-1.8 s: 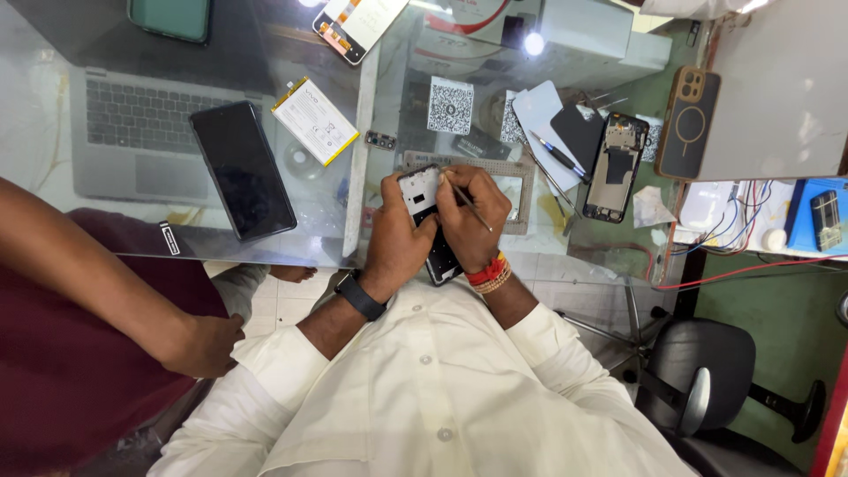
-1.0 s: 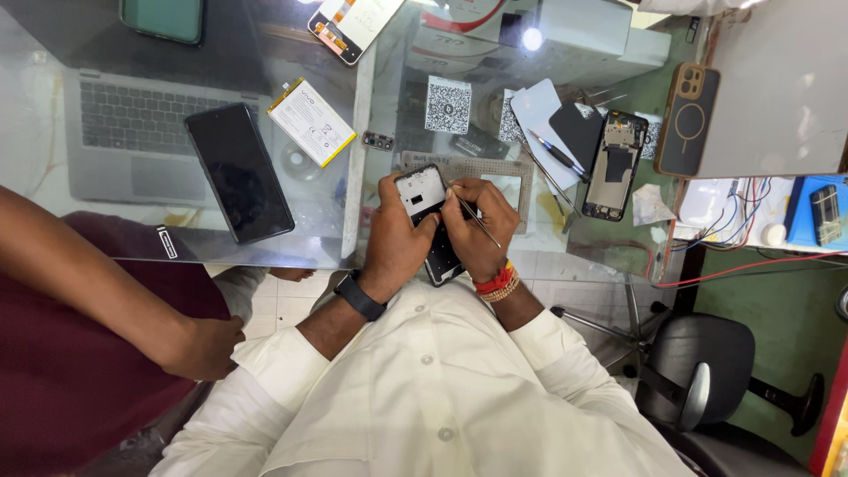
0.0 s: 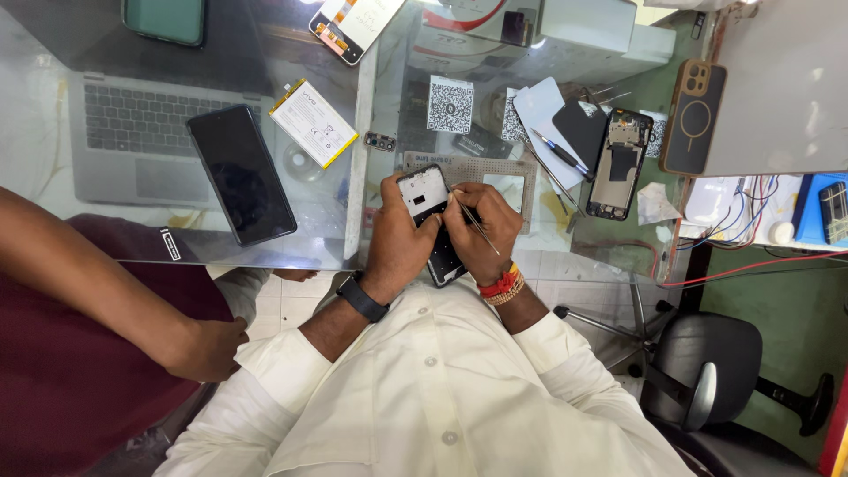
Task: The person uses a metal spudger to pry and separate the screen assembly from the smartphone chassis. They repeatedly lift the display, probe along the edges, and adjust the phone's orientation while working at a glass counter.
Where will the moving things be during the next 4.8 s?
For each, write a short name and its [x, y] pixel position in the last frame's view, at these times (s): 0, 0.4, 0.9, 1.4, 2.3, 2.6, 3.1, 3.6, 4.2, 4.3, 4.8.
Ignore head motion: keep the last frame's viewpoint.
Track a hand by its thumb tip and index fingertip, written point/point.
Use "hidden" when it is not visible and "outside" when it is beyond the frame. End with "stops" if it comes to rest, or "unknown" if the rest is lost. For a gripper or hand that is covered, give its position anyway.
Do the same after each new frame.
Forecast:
thin metal spudger tool: [476, 224] [473, 231] [469, 213] [468, 211] [473, 202] [469, 207] [460, 212] [479, 201] [481, 128] [478, 131] [494, 130]
right hand: [451, 197]/[459, 197] [449, 200]/[457, 200] [447, 192]/[454, 192] [444, 182]/[450, 180] [447, 177]/[453, 176] [440, 181]/[446, 180] [435, 182]/[441, 182] [446, 182]/[451, 177] [445, 143]/[449, 144] [444, 144]/[448, 147] [456, 144]/[457, 147]

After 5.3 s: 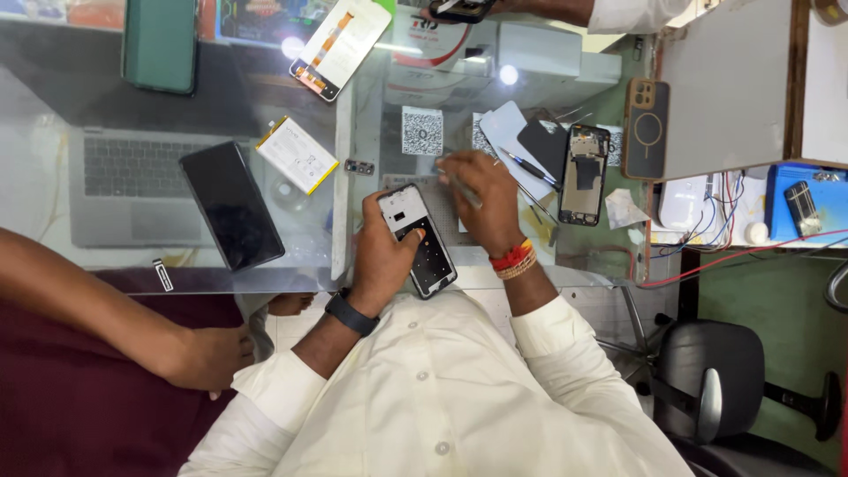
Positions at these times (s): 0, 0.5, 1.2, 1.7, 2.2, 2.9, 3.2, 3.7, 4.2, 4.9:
opened smartphone chassis, black and silver: [417, 241] [385, 232] [380, 224] [373, 214] [406, 232] [411, 250] [428, 210] [409, 203] [425, 239] [422, 240]
thin metal spudger tool: [462, 189] [440, 180] [409, 167] [414, 160] [470, 190] [464, 186] [466, 191] [471, 199] [475, 206] [434, 218]
left hand: [419, 231]/[392, 196] [392, 224]/[366, 185] [382, 213]/[354, 169] [360, 207]/[328, 161] [414, 230]/[405, 172] [418, 239]/[406, 171] [369, 210]/[389, 153] [379, 211]/[387, 206] [402, 227]/[395, 212] [399, 226]/[393, 208]
right hand: [452, 186]/[441, 166] [420, 222]/[425, 212] [392, 180]/[396, 165] [399, 176]/[412, 167] [436, 207]/[455, 150] [456, 192]/[452, 168] [480, 177]/[478, 178] [455, 234]/[458, 238] [456, 204]/[447, 195] [408, 216]/[408, 206]

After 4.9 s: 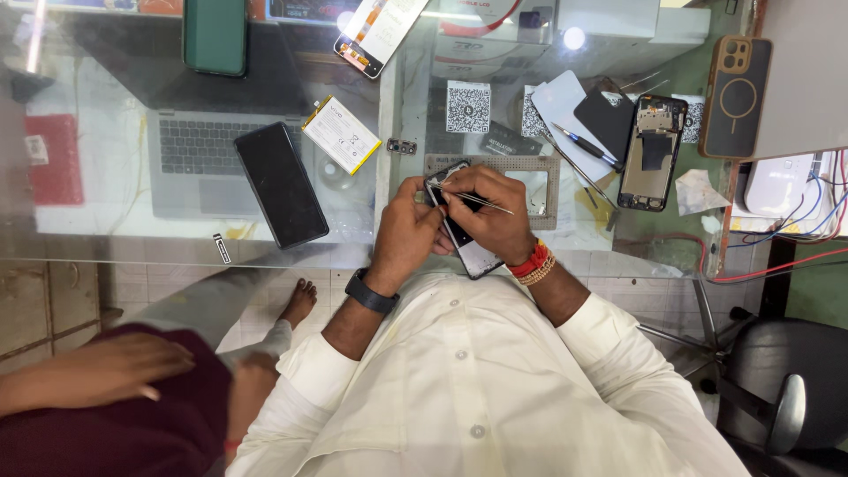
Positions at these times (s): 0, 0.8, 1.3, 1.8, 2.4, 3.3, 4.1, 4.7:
thin metal spudger tool: [477, 200] [473, 216] [478, 213] [477, 197] [477, 198] [478, 202] [492, 207] [520, 210]
right hand: [450, 197]/[451, 187] [447, 197]/[449, 192] [448, 192]/[455, 190] [448, 194]/[451, 187] [446, 195]/[448, 189] [449, 194]/[453, 190] [483, 191]/[489, 191] [492, 201]/[491, 188]

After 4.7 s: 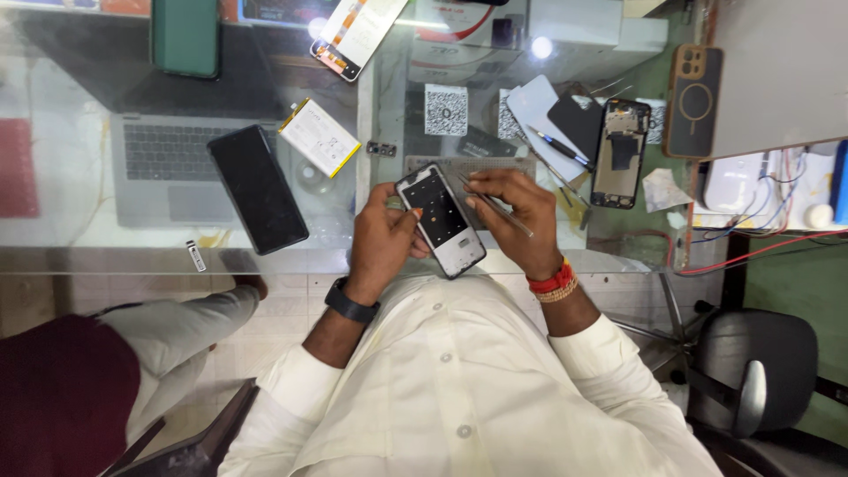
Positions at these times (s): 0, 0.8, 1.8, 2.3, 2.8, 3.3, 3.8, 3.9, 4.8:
opened smartphone chassis, black and silver: [441, 221] [437, 223] [438, 225] [441, 224] [441, 223] [441, 223] [428, 222] [424, 220] [416, 217]
thin metal spudger tool: [500, 209] [458, 206] [456, 211] [474, 198] [477, 214] [494, 235] [466, 212] [476, 190] [474, 183]
left hand: [416, 211]/[406, 191] [413, 207]/[404, 188] [412, 208]/[404, 192] [413, 209]/[404, 191] [413, 210]/[404, 193] [414, 208]/[403, 192] [402, 212]/[387, 192] [397, 210]/[383, 188] [388, 200]/[375, 183]
right hand: [471, 201]/[470, 189] [435, 196]/[430, 188] [424, 202]/[422, 194] [435, 187]/[437, 179] [465, 192]/[470, 187] [472, 211]/[478, 205] [460, 205]/[456, 172] [473, 178]/[479, 140] [459, 179]/[465, 171]

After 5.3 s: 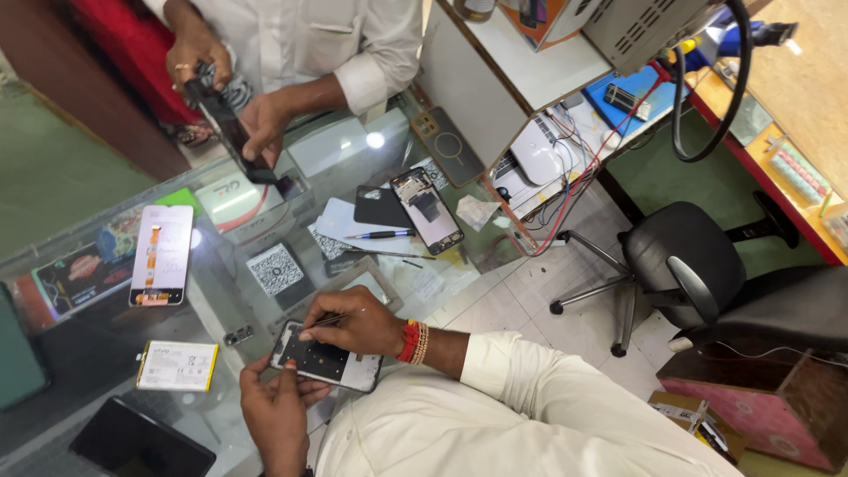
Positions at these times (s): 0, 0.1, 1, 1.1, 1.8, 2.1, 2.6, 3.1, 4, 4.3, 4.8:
thin metal spudger tool: [337, 317] [330, 322] [326, 338] [327, 338] [331, 335] [329, 339] [330, 339] [330, 332] [333, 336] [333, 340] [335, 333]
left hand: [289, 364]/[275, 357] [293, 362]/[277, 355] [303, 353]/[293, 350] [302, 353]/[292, 349] [304, 355]/[292, 350] [305, 356]/[293, 352] [303, 355]/[292, 350] [305, 355]/[293, 350] [305, 356]/[290, 343] stops
right hand: [308, 338]/[311, 328] [304, 340]/[301, 330] [301, 350]/[296, 344] [302, 352]/[295, 345] [303, 348]/[298, 342] [301, 352]/[295, 346] [302, 351]/[296, 345] [301, 344]/[300, 337] stops

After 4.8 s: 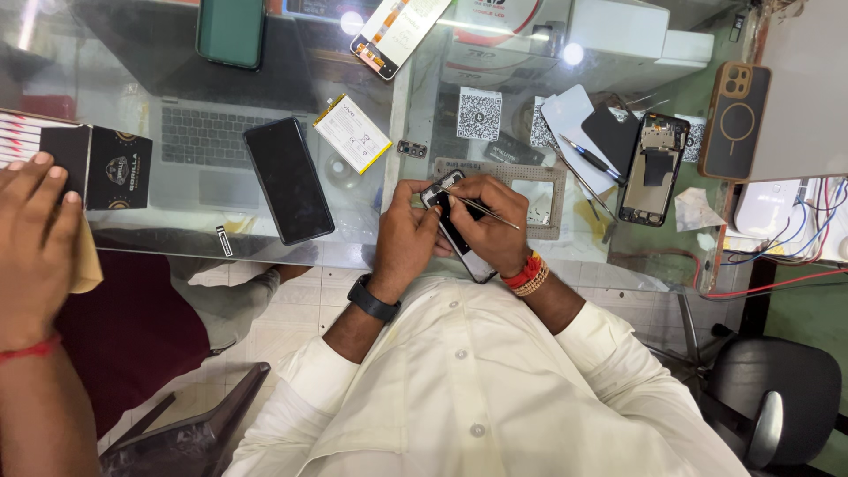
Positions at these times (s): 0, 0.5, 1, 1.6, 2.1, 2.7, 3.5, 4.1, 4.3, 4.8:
thin metal spudger tool: [485, 212] [502, 202] [446, 209] [438, 220] [516, 139] [511, 240] [494, 207] [491, 208] stops
right hand: [455, 199]/[457, 192] [469, 182]/[470, 180] [456, 193]/[438, 183] [441, 199]/[438, 187] [515, 153]/[508, 148] [489, 215]/[493, 210] [456, 201]/[461, 194] [455, 202]/[458, 195] [458, 198]/[459, 193] [462, 197]/[465, 191]

